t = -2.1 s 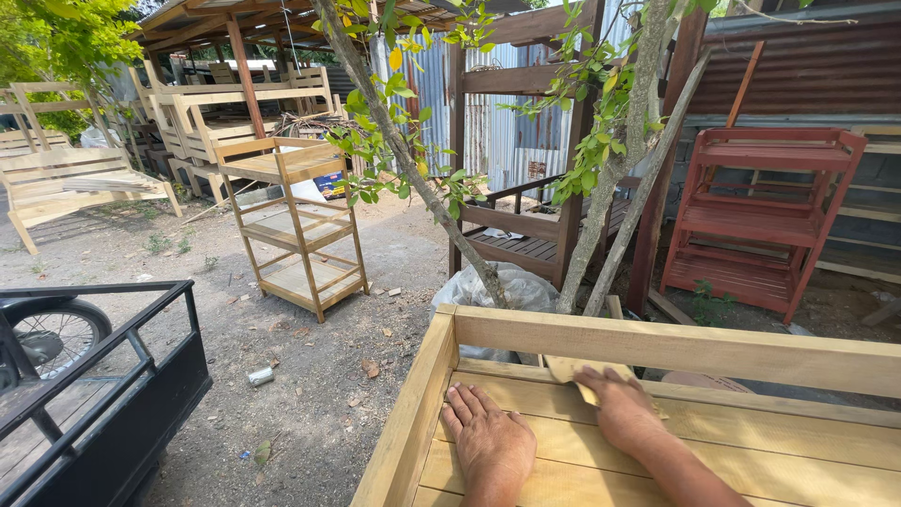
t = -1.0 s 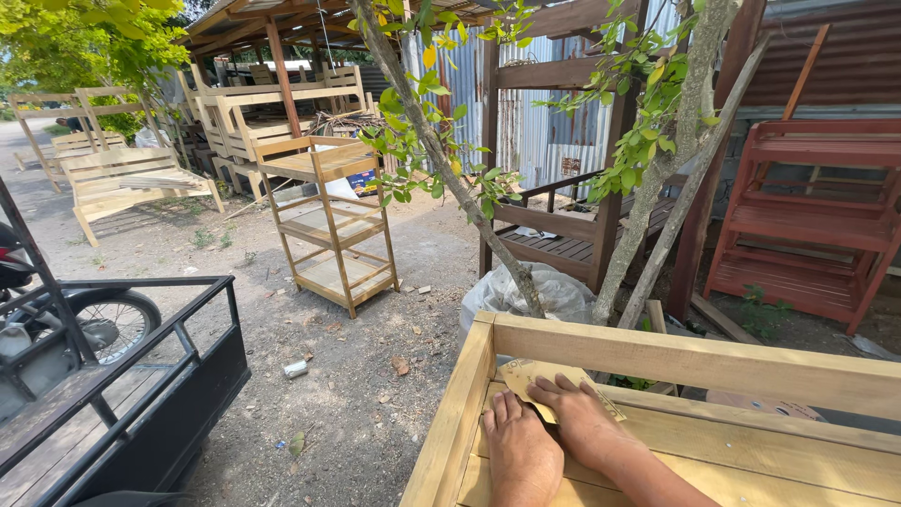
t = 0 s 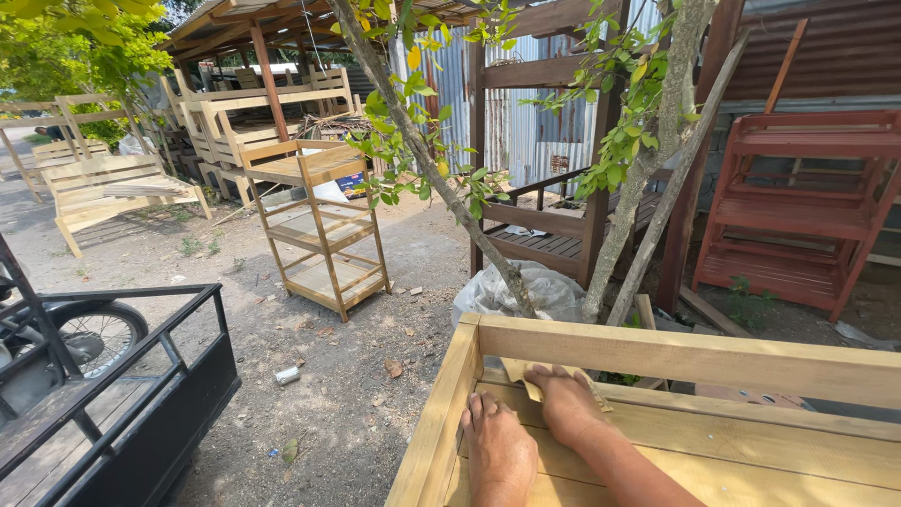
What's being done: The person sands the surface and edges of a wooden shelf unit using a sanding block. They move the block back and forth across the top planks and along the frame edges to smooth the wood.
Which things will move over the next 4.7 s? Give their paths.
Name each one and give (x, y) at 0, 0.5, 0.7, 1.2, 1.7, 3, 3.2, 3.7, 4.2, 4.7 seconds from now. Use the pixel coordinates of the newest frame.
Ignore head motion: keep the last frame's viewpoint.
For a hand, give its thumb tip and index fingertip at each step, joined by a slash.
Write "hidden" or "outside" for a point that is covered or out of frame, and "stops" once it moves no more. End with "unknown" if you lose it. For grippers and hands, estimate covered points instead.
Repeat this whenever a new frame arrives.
tan sandpaper sheet: (546, 376) (558, 390) (616, 402) (591, 426) (808, 442) (776, 449) outside outside outside outside
left hand: (509, 431)/(499, 416) (507, 425)/(498, 410) (506, 426)/(502, 404) (505, 425)/(502, 397) (508, 421)/(503, 395) (572, 433)/(538, 396) (574, 435)/(537, 396) stops
right hand: (546, 398)/(527, 372) (568, 434)/(543, 406) (624, 445)/(594, 411) (606, 478)/(577, 436) (810, 487)/(772, 430) outside/(772, 458) outside outside outside outside

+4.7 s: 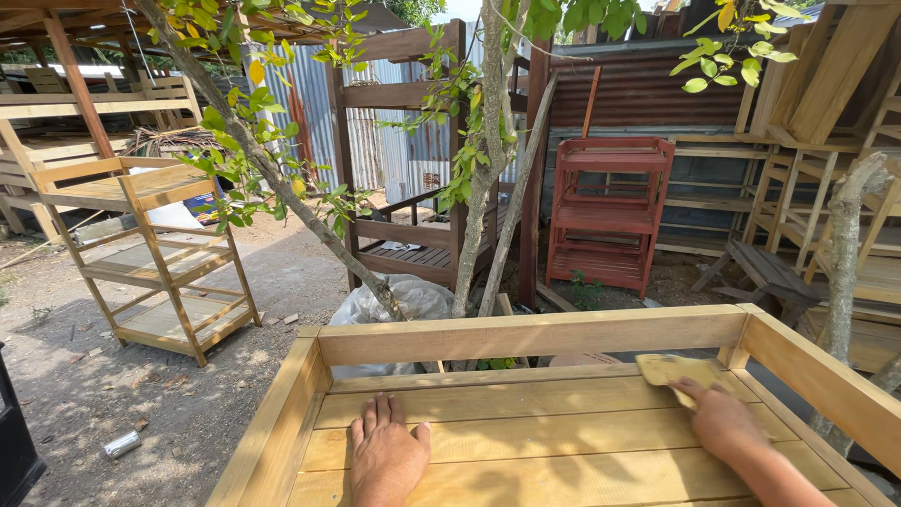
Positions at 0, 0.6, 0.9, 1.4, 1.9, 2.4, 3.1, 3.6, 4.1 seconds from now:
tan sandpaper sheet: (684, 377) (593, 393) (535, 404) (604, 414) (676, 432) (679, 445) (829, 486) (757, 492) outside
left hand: (422, 422)/(386, 395) (410, 424)/(390, 395) (409, 425)/(395, 398) (401, 437)/(393, 401) (402, 432)/(393, 399) (407, 427)/(398, 399) (413, 488)/(378, 451) outside/(368, 491) outside
right hand: (701, 410)/(674, 376) (604, 432)/(573, 398) (541, 449)/(516, 415) (597, 451)/(576, 410) (666, 464)/(642, 418) (689, 495)/(653, 438) outside/(789, 467) outside/(732, 495) outside

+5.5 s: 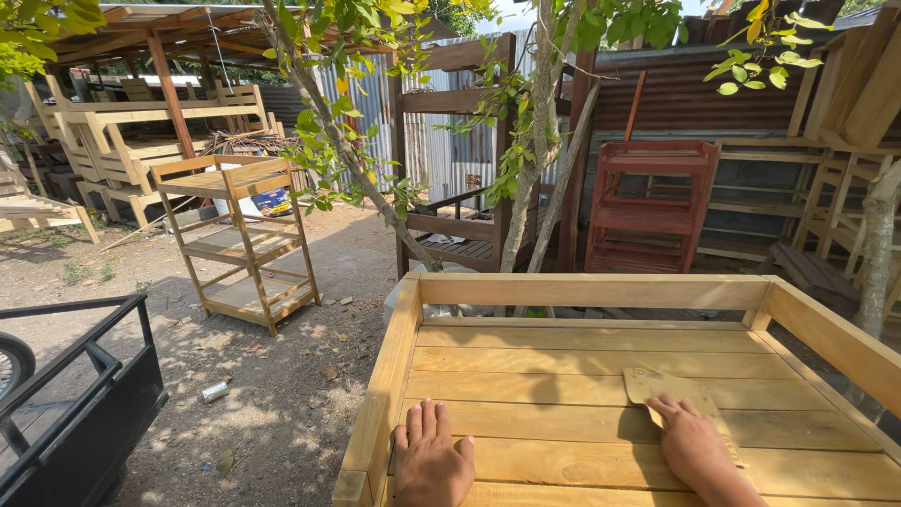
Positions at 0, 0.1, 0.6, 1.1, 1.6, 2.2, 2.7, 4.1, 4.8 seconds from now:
tan sandpaper sheet: (672, 397) (685, 399) (634, 396) (603, 399) (592, 390) (578, 385) (542, 375) (643, 402) (731, 426)
left hand: (466, 439)/(436, 404) (467, 438)/(435, 403) (476, 448)/(436, 403) (473, 453)/(440, 411) (486, 461)/(458, 415) (482, 460)/(453, 417) (431, 417)/(417, 395) (453, 408)/(445, 401) (455, 415)/(437, 391)
right hand: (656, 421)/(636, 395) (677, 419)/(660, 394) (629, 425)/(610, 394) (597, 428)/(581, 395) (596, 421)/(572, 389) (568, 408)/(555, 383) (535, 397)/(521, 373) (626, 424)/(615, 401) (722, 460)/(701, 421)

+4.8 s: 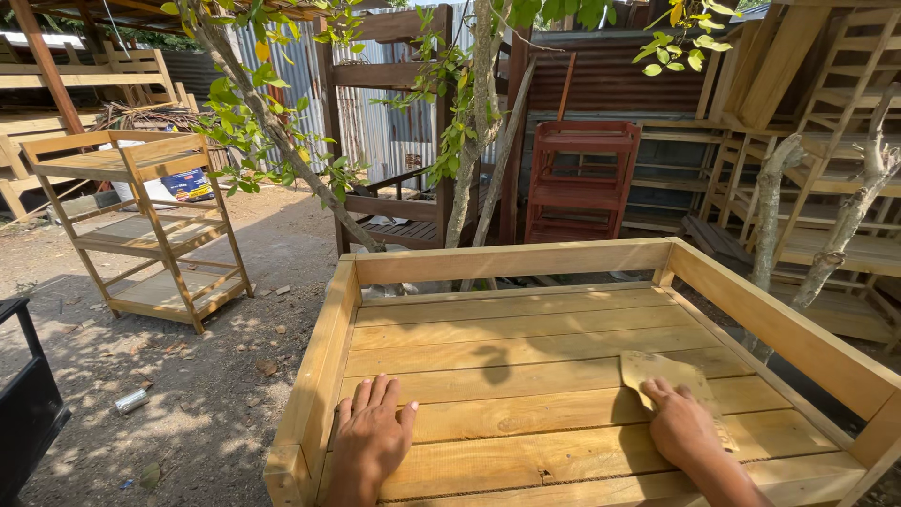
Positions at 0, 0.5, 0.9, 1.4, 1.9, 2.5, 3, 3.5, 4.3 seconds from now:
tan sandpaper sheet: (669, 384) (753, 412) (514, 435) (531, 432) (449, 416) (519, 464) (512, 482) (496, 494) outside
left hand: (411, 402)/(391, 379) (407, 407)/(386, 377) (418, 408)/(388, 377) (525, 475)/(538, 435) (470, 442)/(464, 413) (552, 493)/(547, 460) outside/(541, 481) outside/(522, 488) outside/(426, 502)
right hand: (663, 416)/(643, 383) (755, 451)/(725, 408) (523, 499)/(499, 446) (555, 473)/(543, 450) (670, 407)/(680, 393) (662, 412)/(665, 390) (664, 413)/(665, 390) (655, 418)/(665, 393) (653, 418)/(663, 396)

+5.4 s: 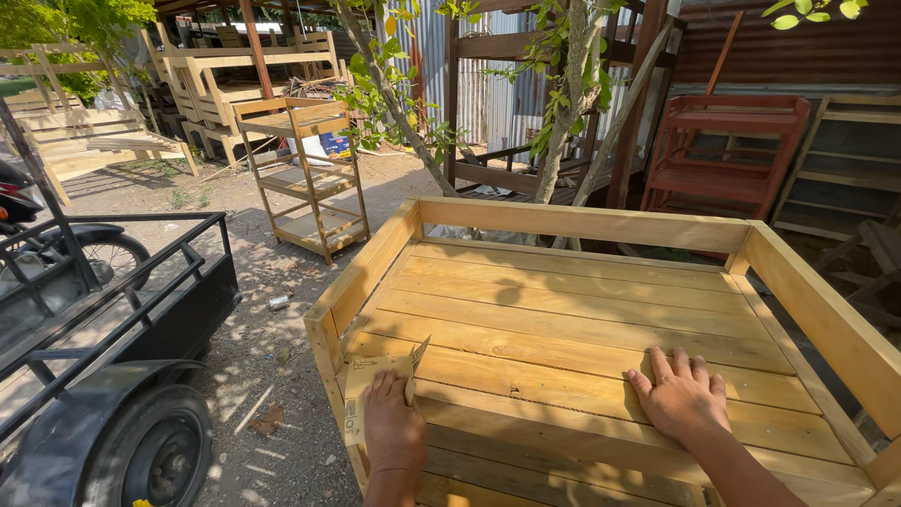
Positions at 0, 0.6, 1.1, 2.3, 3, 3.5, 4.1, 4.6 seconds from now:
tan sandpaper sheet: (381, 384) (406, 386) (381, 387) (472, 401) (463, 392) (496, 392) (454, 387) (481, 392)
left hand: (413, 399)/(407, 380) (432, 400)/(427, 382) (411, 402)/(401, 380) (488, 420)/(486, 405) (476, 421)/(481, 393) (509, 422)/(517, 399) (467, 418)/(472, 386) (501, 418)/(502, 393)

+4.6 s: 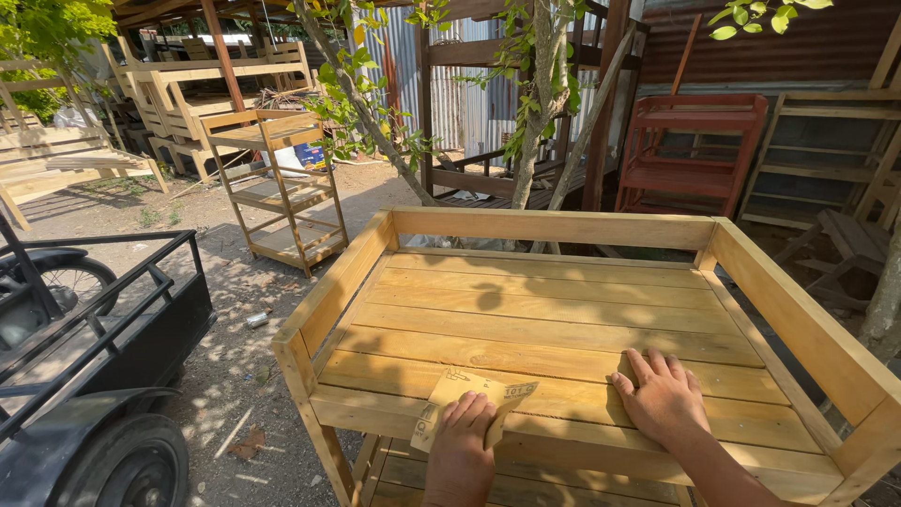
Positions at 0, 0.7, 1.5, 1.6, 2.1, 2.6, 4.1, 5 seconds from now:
tan sandpaper sheet: (469, 403) (354, 392) (461, 406) (442, 401) (472, 409) (506, 414) (377, 398) (611, 418)
left hand: (490, 428)/(490, 402) (382, 411)/(383, 385) (475, 442)/(476, 406) (449, 437)/(456, 402) (484, 447)/(489, 413) (515, 455)/(523, 417) (408, 415)/(402, 386) (627, 466)/(644, 431)
right hand: (616, 376)/(635, 349) (614, 376)/(633, 349) (616, 376)/(634, 348) (616, 376)/(635, 349) (616, 375)/(635, 349) (615, 375)/(632, 348) (631, 383)/(646, 356) (783, 377)/(733, 374)

